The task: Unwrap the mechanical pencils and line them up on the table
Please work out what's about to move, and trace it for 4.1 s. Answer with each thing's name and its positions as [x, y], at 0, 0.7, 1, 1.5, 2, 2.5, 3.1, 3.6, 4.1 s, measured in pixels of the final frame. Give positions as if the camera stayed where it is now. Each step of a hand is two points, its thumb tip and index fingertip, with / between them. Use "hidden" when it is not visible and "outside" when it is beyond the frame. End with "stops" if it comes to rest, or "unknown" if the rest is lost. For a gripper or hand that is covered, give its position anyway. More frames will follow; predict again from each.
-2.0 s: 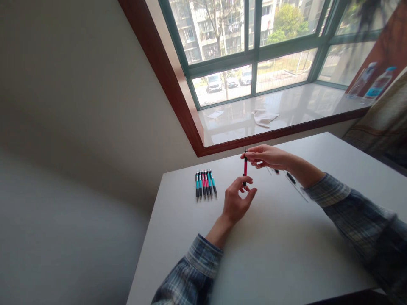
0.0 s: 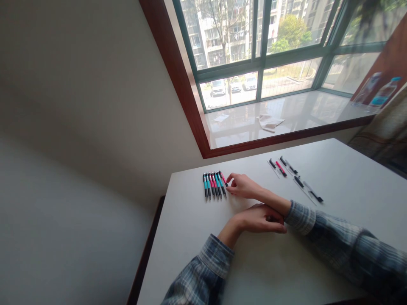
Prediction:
black pencil end section: [272, 164] [272, 164] [272, 164] [272, 164] [272, 164] [272, 164] [272, 161] [271, 160] [260, 171]
left hand: [287, 234]/[281, 234] [286, 233]/[281, 236] [286, 233]/[282, 236] [283, 229]/[279, 230] [283, 224]/[279, 223] [284, 222]/[279, 222] [286, 222]/[280, 222] [284, 220]/[280, 221] [253, 178]/[249, 174]
right hand: [229, 189]/[227, 185] [230, 189]/[227, 184] [230, 189]/[226, 186] [258, 171]/[254, 170] [283, 163]/[282, 163] [277, 161]/[273, 159] [274, 162]/[270, 160] [273, 162]/[270, 159] [263, 173]/[261, 171]

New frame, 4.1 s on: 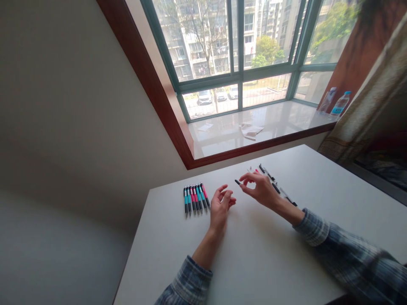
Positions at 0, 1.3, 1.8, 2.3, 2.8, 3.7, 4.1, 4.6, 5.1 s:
black pencil end section: [239, 183] [231, 191] [232, 202] stops
left hand: [232, 191]/[229, 186] [233, 194]/[233, 190] [234, 204]/[234, 201] stops
right hand: [242, 185]/[240, 182] [249, 165]/[248, 166] [233, 191]/[233, 189] [232, 196]/[233, 196] [232, 197]/[235, 197] [234, 197]/[234, 196] [234, 197]/[238, 196] [234, 198]/[234, 195] [234, 198]/[237, 198]

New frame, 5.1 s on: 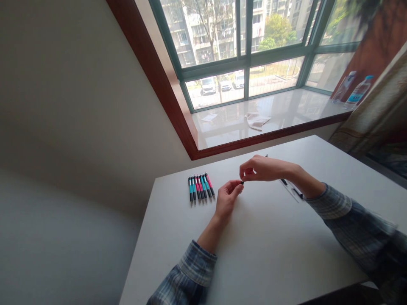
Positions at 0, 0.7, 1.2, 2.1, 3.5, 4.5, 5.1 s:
black pencil end section: [242, 183] [243, 183] [242, 182] [240, 186] [238, 195] [234, 194] [234, 194]
red pencil barrel: [265, 165] [265, 165] [265, 165] [265, 165] [255, 173] [236, 180] [241, 183]
left hand: [244, 185]/[244, 183] [245, 186]/[244, 184] [245, 184]/[246, 183] [245, 188]/[246, 184] [243, 194]/[243, 194] [238, 189]/[238, 182] [243, 192]/[243, 185]
right hand: [243, 180]/[246, 181] [246, 180]/[248, 182] [243, 177]/[252, 182] [254, 155]/[256, 158] [252, 173]/[251, 169] [258, 156]/[259, 157] [262, 162]/[258, 160]

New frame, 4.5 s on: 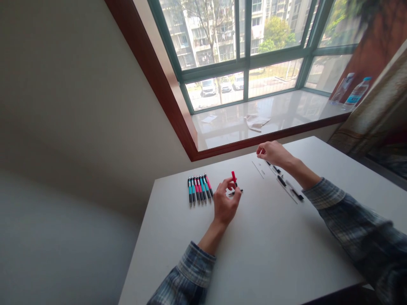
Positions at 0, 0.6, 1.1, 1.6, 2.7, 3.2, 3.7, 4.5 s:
red pencil barrel: [235, 180] [241, 182] [237, 181] [238, 180] [239, 181] [236, 181] [259, 199] [253, 192]
left hand: [238, 188]/[237, 181] [242, 191]/[242, 184] [239, 189]/[239, 183] [240, 189]/[240, 182] [241, 189]/[241, 182] [240, 189]/[239, 186] [254, 204]/[260, 200] [245, 191]/[246, 188]
right hand: [257, 155]/[258, 156] [261, 162]/[258, 160] [244, 166]/[240, 160] [239, 171]/[234, 167] [240, 177]/[235, 172] [256, 158]/[253, 158] [265, 170]/[262, 169] [245, 172]/[244, 167]

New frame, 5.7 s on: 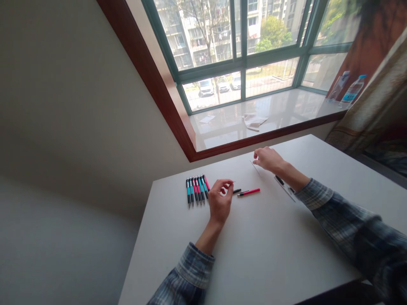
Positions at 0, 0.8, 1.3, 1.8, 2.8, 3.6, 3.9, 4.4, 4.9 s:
red pencil barrel: [249, 192] [249, 192] [249, 192] [249, 192] [249, 192] [245, 188] [233, 179] stops
thin pencil refill tube: [256, 168] [238, 171] [232, 177] [232, 178] [239, 171] [238, 158] [238, 153] [236, 157] [233, 163]
left hand: [233, 184]/[234, 184] [226, 181]/[228, 180] [225, 180]/[226, 180] [229, 180]/[228, 181] [244, 195]/[243, 189] [239, 189]/[241, 186] [232, 182]/[235, 179] [233, 183]/[235, 180] [236, 184]/[237, 180]
right hand: [253, 162]/[256, 160] [244, 170]/[241, 169] [240, 175]/[238, 176] [239, 178]/[237, 178] [239, 173]/[241, 173] [239, 162]/[239, 160] [240, 156]/[240, 154] [238, 159]/[237, 158] [235, 170]/[234, 168]

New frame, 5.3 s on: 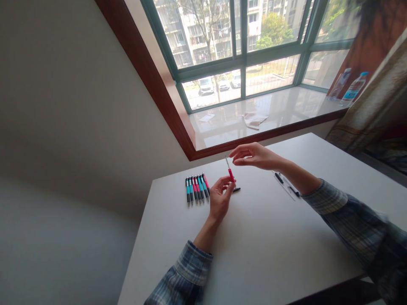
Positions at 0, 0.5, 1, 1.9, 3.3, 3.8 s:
black pencil end section: [236, 190] [237, 187] [242, 158] [237, 151] [234, 163] [235, 161]
right hand: [236, 165]/[231, 161] [238, 193]/[232, 189] [242, 162]/[240, 159] [239, 154]/[236, 147] [235, 169]/[232, 163] [235, 170]/[235, 166]

